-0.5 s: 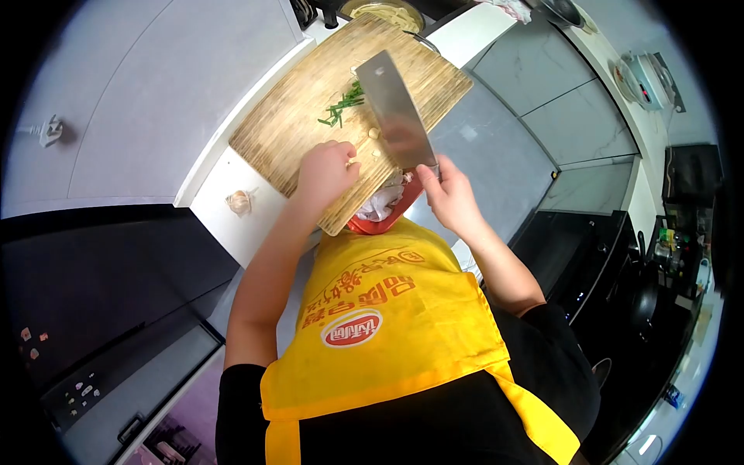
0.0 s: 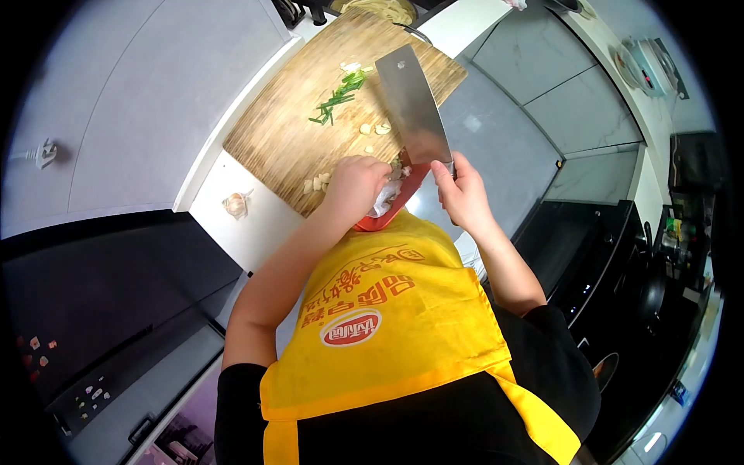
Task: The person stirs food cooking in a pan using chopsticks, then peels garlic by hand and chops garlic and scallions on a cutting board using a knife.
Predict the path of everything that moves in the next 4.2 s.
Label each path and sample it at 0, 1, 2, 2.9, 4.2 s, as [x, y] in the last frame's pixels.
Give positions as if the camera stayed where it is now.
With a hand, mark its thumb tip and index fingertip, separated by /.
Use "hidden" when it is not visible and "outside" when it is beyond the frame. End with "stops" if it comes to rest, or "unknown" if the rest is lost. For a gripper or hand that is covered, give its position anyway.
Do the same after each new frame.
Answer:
steel cleaver: [415, 109] [368, 148] [400, 120] [327, 163] [317, 143]
peeled garlic clove: [351, 163] [365, 172] hidden [334, 182] [339, 173]
left hand: [383, 180]/[384, 171] [363, 175]/[363, 168] [378, 184]/[390, 170] [324, 176]/[325, 170] [333, 182]/[331, 174]
right hand: [433, 163]/[435, 170] [400, 196]/[409, 192] [425, 174]/[429, 173] [378, 197]/[387, 190] [367, 180]/[380, 176]

